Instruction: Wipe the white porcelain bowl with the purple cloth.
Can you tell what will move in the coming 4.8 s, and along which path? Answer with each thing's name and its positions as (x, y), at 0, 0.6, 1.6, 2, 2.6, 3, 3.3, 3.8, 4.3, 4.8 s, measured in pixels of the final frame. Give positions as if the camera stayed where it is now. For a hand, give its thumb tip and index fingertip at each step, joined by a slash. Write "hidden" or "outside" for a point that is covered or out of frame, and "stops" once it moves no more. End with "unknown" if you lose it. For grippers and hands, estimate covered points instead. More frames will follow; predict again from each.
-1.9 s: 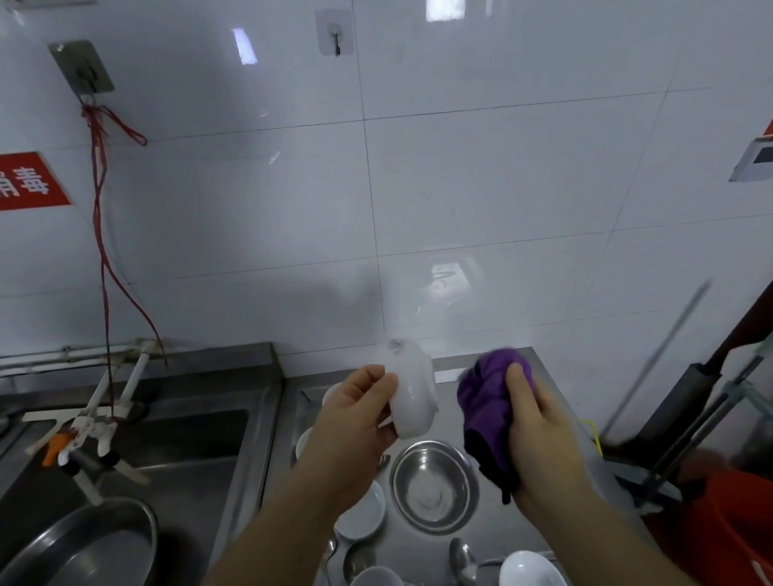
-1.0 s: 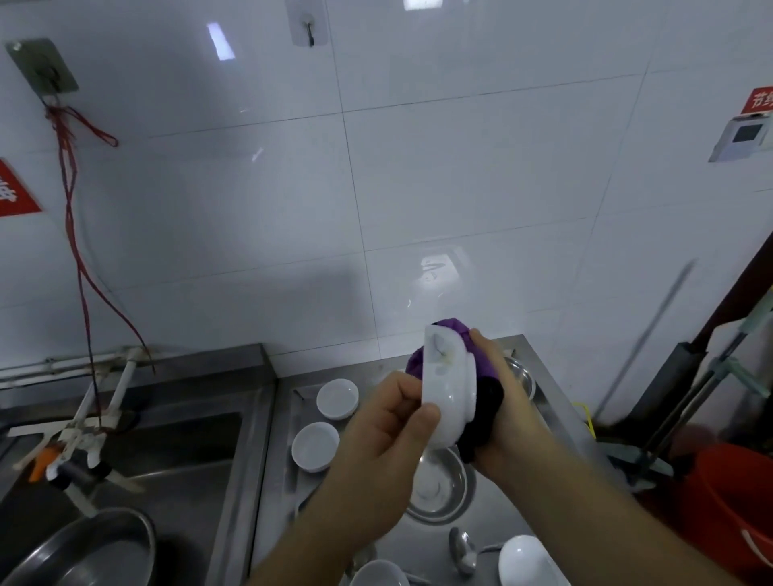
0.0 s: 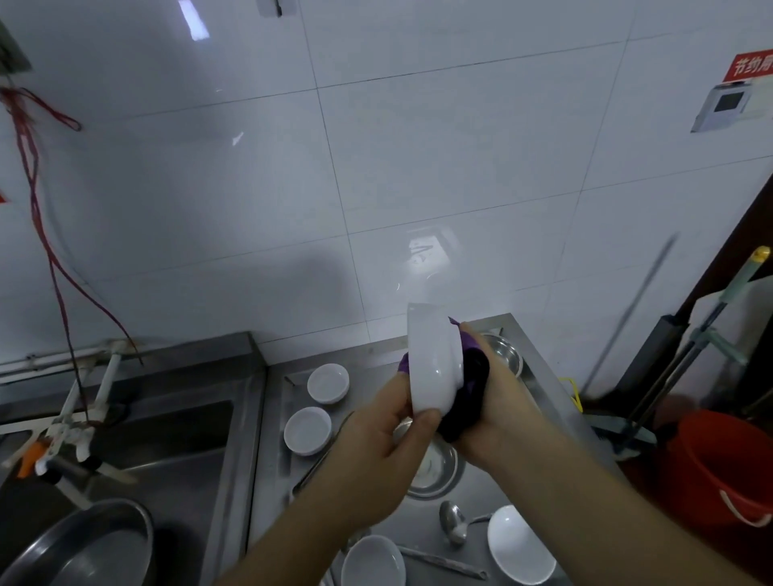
purple cloth: (469, 377) (427, 359) (439, 430) (441, 463) (542, 500) (599, 475) (588, 457) (572, 454) (594, 482) (592, 517)
white porcelain bowl: (434, 360) (394, 334) (384, 418) (390, 454) (486, 480) (547, 469) (546, 458) (536, 458) stops
left hand: (434, 410)/(448, 374) (417, 360)/(430, 336) (373, 464)/(383, 444) (348, 450)/(356, 447) (451, 466)/(456, 463) (518, 461)/(515, 460) (518, 455)/(518, 454) (511, 462)/(510, 461) (499, 505)/(491, 501) (497, 541)/(495, 539)
right hand: (448, 321)/(423, 345) (442, 321)/(423, 312) (407, 397)/(400, 402) (418, 437)/(417, 428) (521, 479)/(527, 472) (578, 467)/(587, 453) (580, 460)/(584, 445) (564, 452)/(572, 442) (585, 480)/(591, 472) (583, 518)/(588, 507)

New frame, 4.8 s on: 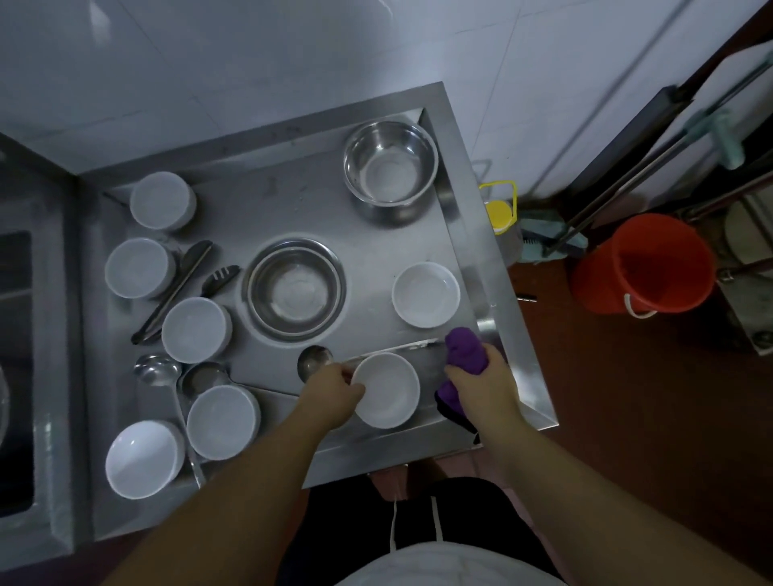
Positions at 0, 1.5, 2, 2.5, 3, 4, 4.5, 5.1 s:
purple cloth: (461, 369) outside outside outside outside outside outside outside
white porcelain bowl: (385, 390) outside outside outside outside outside outside outside
left hand: (356, 389)/(358, 382) outside outside outside outside unknown
right hand: (451, 369)/(460, 359) outside outside outside outside outside unknown

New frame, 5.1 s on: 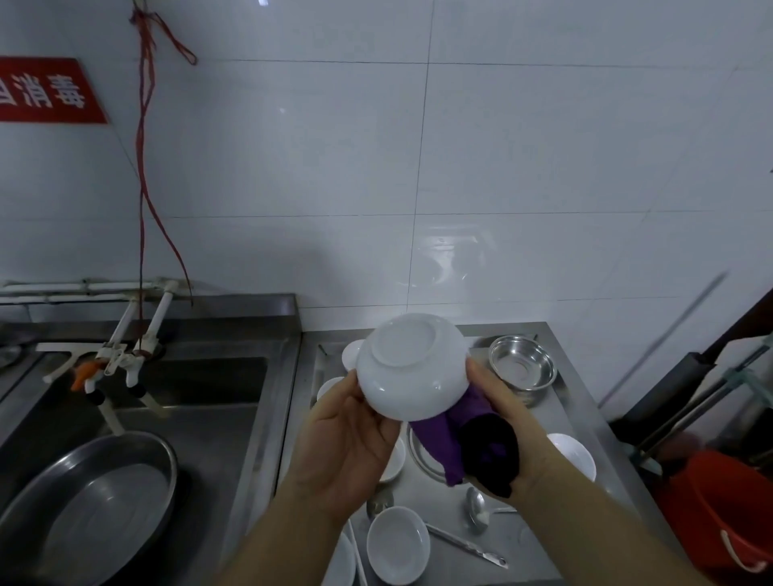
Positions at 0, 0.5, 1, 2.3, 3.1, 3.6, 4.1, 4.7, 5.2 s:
purple cloth: (469, 441) (443, 352) (427, 328) (470, 358) (472, 359) (498, 426) (577, 501) (671, 545) (651, 544)
white porcelain bowl: (413, 366) (398, 385) (416, 386) (438, 350) (422, 357) (455, 388) (526, 473) (615, 530) (606, 539)
left hand: (363, 373)/(392, 357) (394, 371)/(398, 361) (408, 389)/(420, 370) (435, 394)/(443, 359) (433, 413)/(432, 393) (407, 380)/(405, 364) (493, 464)/(492, 456) (586, 530)/(590, 517) (575, 545)/(581, 530)
right hand: (459, 357)/(423, 363) (441, 329)/(434, 304) (429, 295)/(416, 305) (450, 301)/(422, 330) (445, 338)/(458, 336) (492, 386)/(490, 363) (557, 483)/(564, 474) (655, 546)/(663, 536) (646, 550)/(648, 534)

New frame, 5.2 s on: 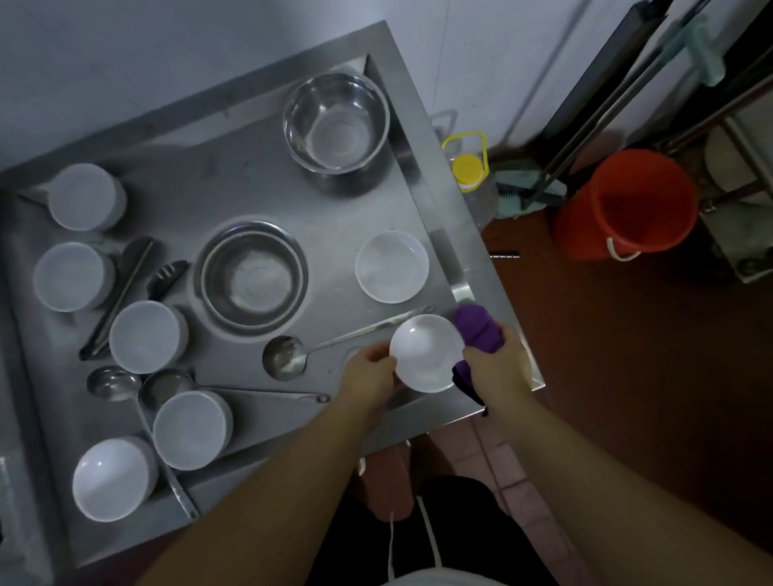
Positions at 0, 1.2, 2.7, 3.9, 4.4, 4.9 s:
purple cloth: (476, 344) (215, 426) (36, 430) outside outside outside
white porcelain bowl: (426, 353) (362, 397) stops
white porcelain bowl: (193, 429) (194, 429) (84, 383) outside outside outside
left hand: (393, 366)/(403, 348) (134, 477)/(143, 452) outside/(6, 431) outside unknown
right hand: (468, 353)/(476, 333) (210, 440)/(218, 417) (10, 422)/(25, 400) outside outside unknown

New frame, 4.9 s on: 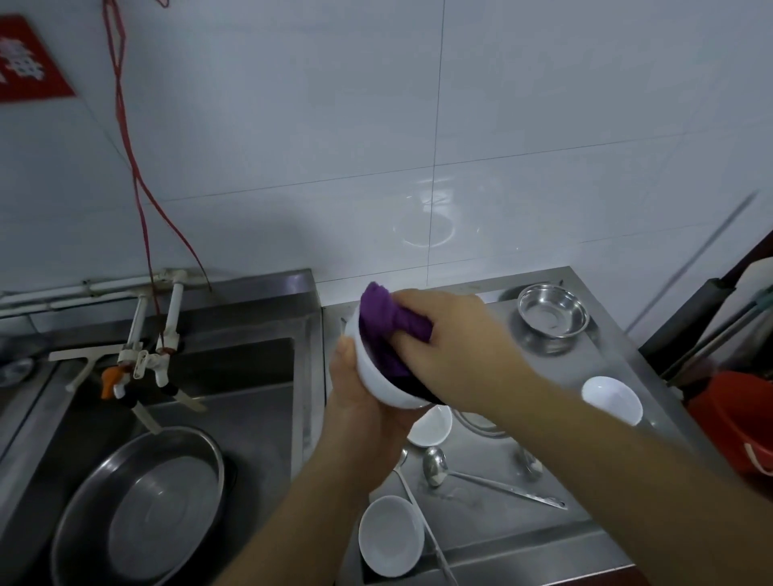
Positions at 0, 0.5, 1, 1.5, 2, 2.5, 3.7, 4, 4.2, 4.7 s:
purple cloth: (389, 336) (451, 394) (413, 347) (466, 380) (481, 384) (468, 414) (476, 356) (468, 338) (464, 333) (474, 330)
white porcelain bowl: (384, 362) (396, 362) (383, 355) (401, 366) (422, 337) (402, 334) (438, 349) (428, 357) (421, 363) (432, 341)
left hand: (354, 330)/(404, 322) (381, 335)/(408, 327) (383, 339)/(375, 309) (418, 371)/(389, 315) (359, 352)/(404, 371) (353, 334)/(383, 318) (429, 405)/(433, 387) (407, 378)/(422, 343) (398, 357)/(414, 333) (421, 362)/(435, 330)
right hand: (396, 327)/(401, 333) (397, 381)/(401, 380) (388, 328)/(394, 342) (423, 345)/(414, 361) (448, 312)/(415, 315) (447, 335)/(412, 345) (446, 287)/(405, 323) (439, 280)/(408, 313) (446, 281)/(415, 301) (449, 274)/(422, 302)

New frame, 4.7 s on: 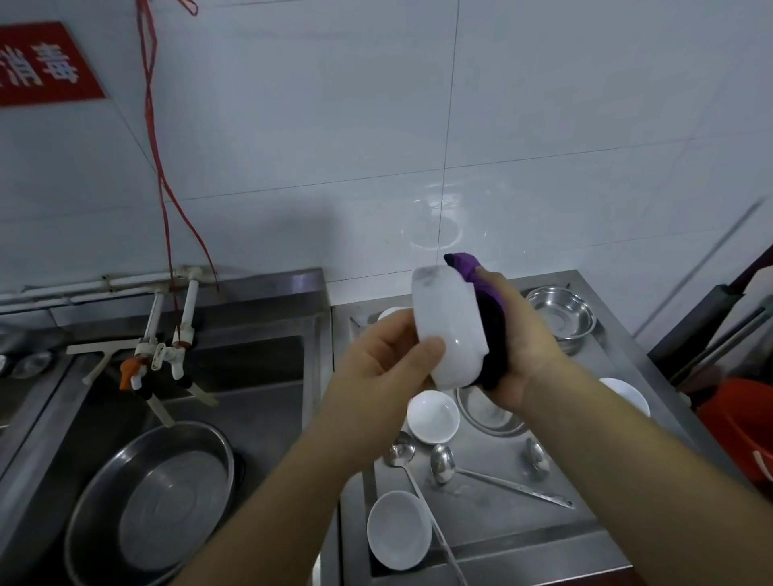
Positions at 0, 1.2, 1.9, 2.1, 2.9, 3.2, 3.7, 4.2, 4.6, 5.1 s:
purple cloth: (488, 319) (503, 342) (603, 400) (649, 411) (702, 395) (669, 389) (661, 389) (659, 386) (562, 421) (461, 484)
white porcelain bowl: (448, 327) (451, 333) (539, 387) (584, 397) (654, 399) (631, 399) (622, 397) stops
left hand: (440, 343)/(452, 315) (473, 380)/(471, 356) (499, 378)/(506, 371) (546, 390)/(564, 383) (626, 393)/(619, 391) (602, 395)/(601, 390) (595, 392)/(595, 389) (584, 409)/(574, 403) (512, 445)/(499, 435) (381, 526)/(373, 508)
right hand: (464, 265)/(438, 292) (478, 309)/(469, 314) (578, 382)/(578, 372) (626, 391)/(624, 384) (686, 399)/(696, 384) (668, 400)/(671, 392) (655, 394)/(662, 385) (655, 396)/(663, 385) (564, 432)/(569, 422) (463, 495)/(470, 490)

